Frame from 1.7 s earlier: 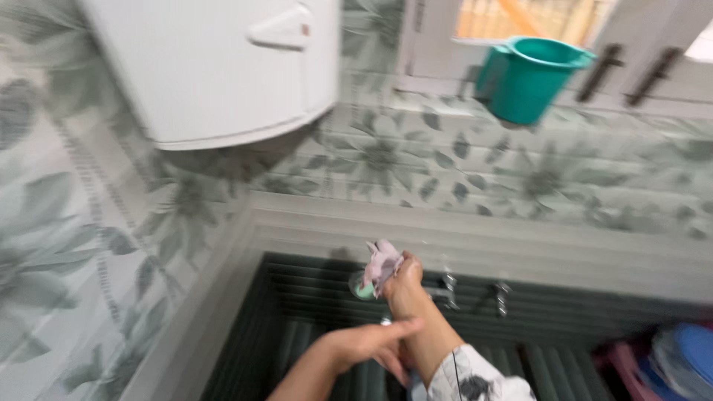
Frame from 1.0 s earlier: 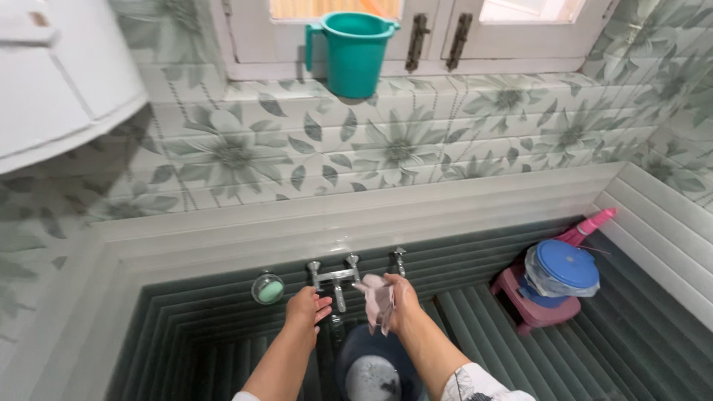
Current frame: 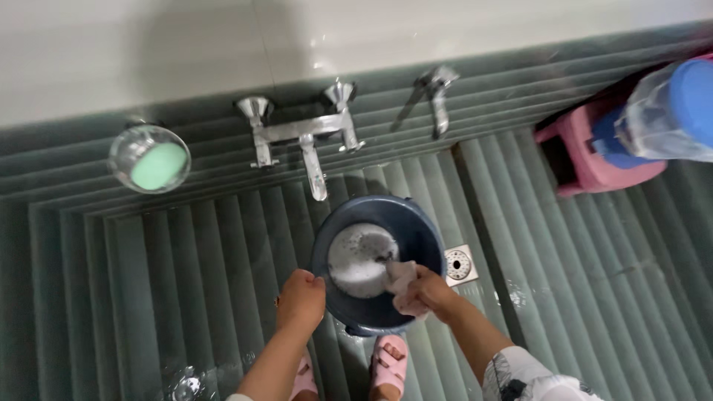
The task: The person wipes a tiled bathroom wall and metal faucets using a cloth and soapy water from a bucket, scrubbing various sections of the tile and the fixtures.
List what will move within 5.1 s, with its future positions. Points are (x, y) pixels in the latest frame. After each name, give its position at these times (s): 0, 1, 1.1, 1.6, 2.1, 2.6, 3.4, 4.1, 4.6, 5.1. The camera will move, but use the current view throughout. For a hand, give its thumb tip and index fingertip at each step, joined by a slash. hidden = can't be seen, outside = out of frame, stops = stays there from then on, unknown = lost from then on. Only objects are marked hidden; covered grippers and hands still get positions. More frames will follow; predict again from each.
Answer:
pale pink cloth: (405, 286) (397, 246) (396, 248) (390, 263) (398, 255) (464, 115) outside hidden hidden hidden
left hand: (318, 277)/(311, 280) (342, 236)/(330, 230) (343, 235)/(332, 229) (349, 237)/(335, 232) (381, 206)/(369, 207) outside unknown
right hand: (411, 296)/(398, 276) (396, 246)/(401, 243) (376, 265)/(373, 259) (378, 235)/(376, 243) (402, 265)/(402, 238) (490, 99)/(455, 106) outside unknown

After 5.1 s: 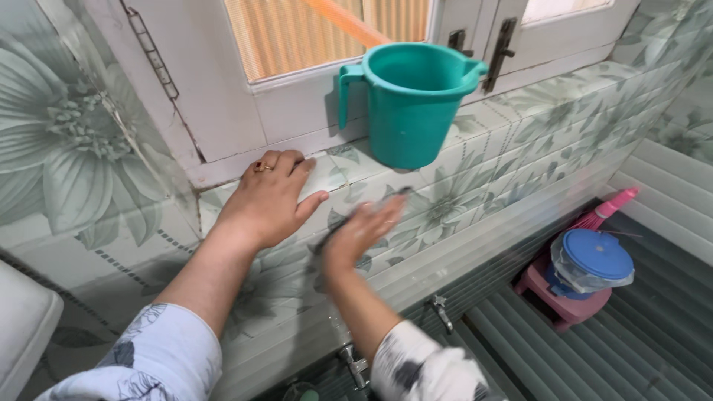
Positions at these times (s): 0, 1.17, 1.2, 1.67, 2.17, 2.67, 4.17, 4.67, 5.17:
pale pink cloth: (384, 204) (378, 266) (376, 268) (389, 198) (371, 264) (413, 204) (386, 189) (384, 262) (468, 191)
left hand: (322, 197)/(308, 164) (327, 195)/(312, 161) (327, 195)/(312, 161) (329, 194)/(313, 158) (328, 195)/(310, 161) (329, 194)/(311, 161) (331, 192)/(313, 158) (335, 200)/(316, 167) (337, 188)/(313, 157)
right hand: (366, 205)/(398, 196) (401, 254)/(399, 265) (397, 258)/(393, 273) (389, 203)/(411, 178) (366, 269)/(381, 267) (407, 206)/(428, 186) (364, 199)/(400, 181) (384, 254)/(395, 253) (458, 189)/(474, 185)

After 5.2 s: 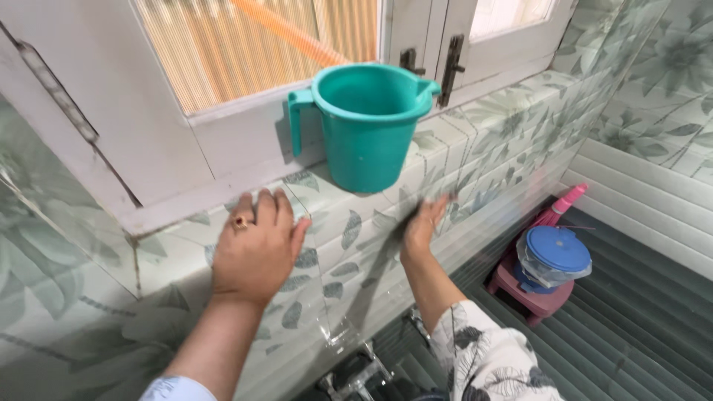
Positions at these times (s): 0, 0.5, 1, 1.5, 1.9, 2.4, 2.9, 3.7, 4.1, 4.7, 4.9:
pale pink cloth: (437, 204) (386, 216) (430, 224) (454, 136) (462, 147) (417, 262) (400, 255) (455, 166) (429, 231) (452, 210) (448, 229)
left hand: (306, 221)/(277, 190) (322, 235)/(291, 195) (350, 248)/(308, 194) (356, 247)/(318, 193) (349, 245)/(317, 192) (353, 246)/(319, 192) (355, 249)/(316, 195) (364, 241)/(346, 196) (473, 180)/(486, 145) (475, 150)/(479, 116) (472, 153)/(479, 117)
right hand: (427, 203)/(441, 197) (361, 238)/(390, 212) (432, 213)/(434, 222) (434, 165)/(457, 140) (433, 171)/(458, 149) (438, 239)/(415, 239) (389, 259)/(404, 250) (435, 175)/(452, 165) (430, 221)/(418, 222) (447, 213)/(459, 201) (455, 221)/(458, 218)

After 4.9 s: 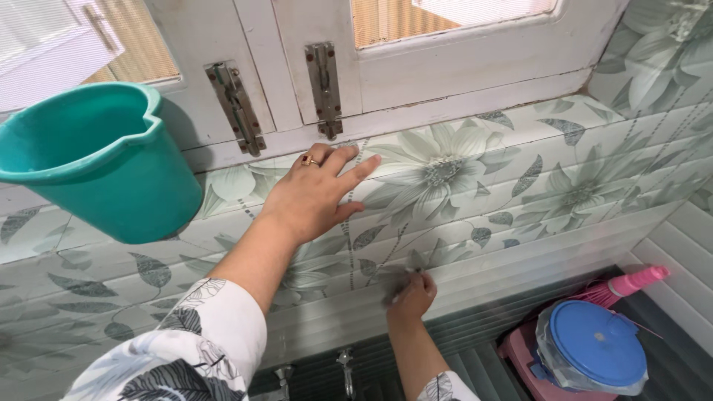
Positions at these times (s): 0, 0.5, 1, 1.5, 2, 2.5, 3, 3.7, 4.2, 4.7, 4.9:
pale pink cloth: (401, 281) (372, 217) (496, 225) (418, 190) (404, 288) (463, 256) (308, 303) (333, 319) (444, 267) (428, 228) (487, 166)
left hand: (357, 208)/(377, 158) (361, 192)/(377, 156) (368, 193)/(380, 155) (375, 185)/(387, 150) (381, 185)/(390, 150) (380, 186)/(388, 151) (385, 186)/(389, 152) (387, 191)/(384, 156) (361, 198)/(352, 166) (385, 194)/(372, 159) (390, 196)/(375, 156)
right hand: (412, 274)/(421, 270) (364, 222)/(378, 209) (497, 221)/(497, 225) (395, 195)/(421, 181) (427, 277)/(435, 276) (450, 263)/(471, 253) (288, 304)/(318, 297) (339, 313)/(344, 310) (437, 265)/(456, 263) (418, 236)/(443, 222) (461, 191)/(487, 171)

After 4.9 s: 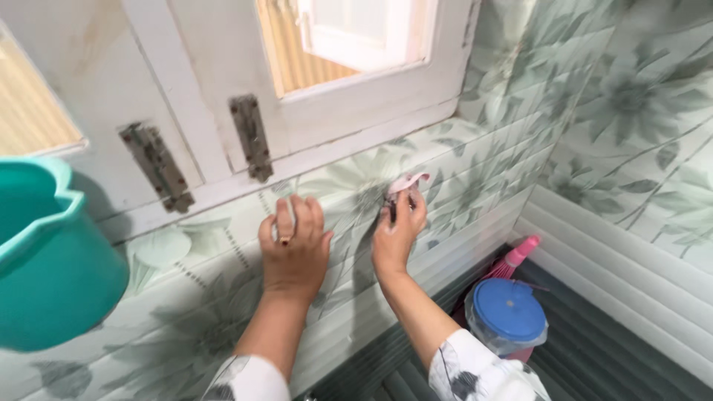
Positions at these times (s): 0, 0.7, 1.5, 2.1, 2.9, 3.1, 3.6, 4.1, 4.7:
pale pink cloth: (403, 188) (452, 149) (426, 140) (502, 157) (570, 141) (563, 111) outside outside outside
left hand: (331, 230)/(312, 197) (385, 206)/(367, 159) (398, 200)/(375, 158) (434, 191)/(403, 163) (582, 140)/(563, 130) (608, 103)/(592, 86) (536, 32)/outside (522, 25)/outside (503, 111)/(480, 59)
right hand: (387, 213)/(404, 192) (426, 175)/(447, 154) (423, 147)/(417, 143) (504, 145)/(491, 142) (595, 129)/(576, 114) (594, 105)/(573, 110) outside outside outside

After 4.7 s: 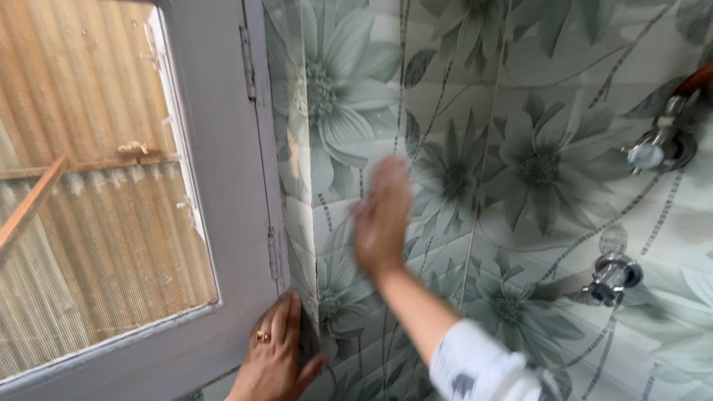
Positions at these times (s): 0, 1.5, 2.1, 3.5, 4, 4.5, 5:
pale pink cloth: (365, 205) (362, 332) (399, 311) (379, 299) (441, 326) (358, 366) (450, 333)
left hand: (321, 350)/(291, 290) (327, 380)/(295, 311) (331, 381)/(297, 309) (324, 367)/(292, 310) stops
right hand: (369, 200)/(392, 162) (365, 327)/(388, 297) (402, 307)/(420, 296) (378, 301)/(397, 275) (438, 320)/(456, 320) (349, 368)/(377, 351) (445, 327)/(458, 320)

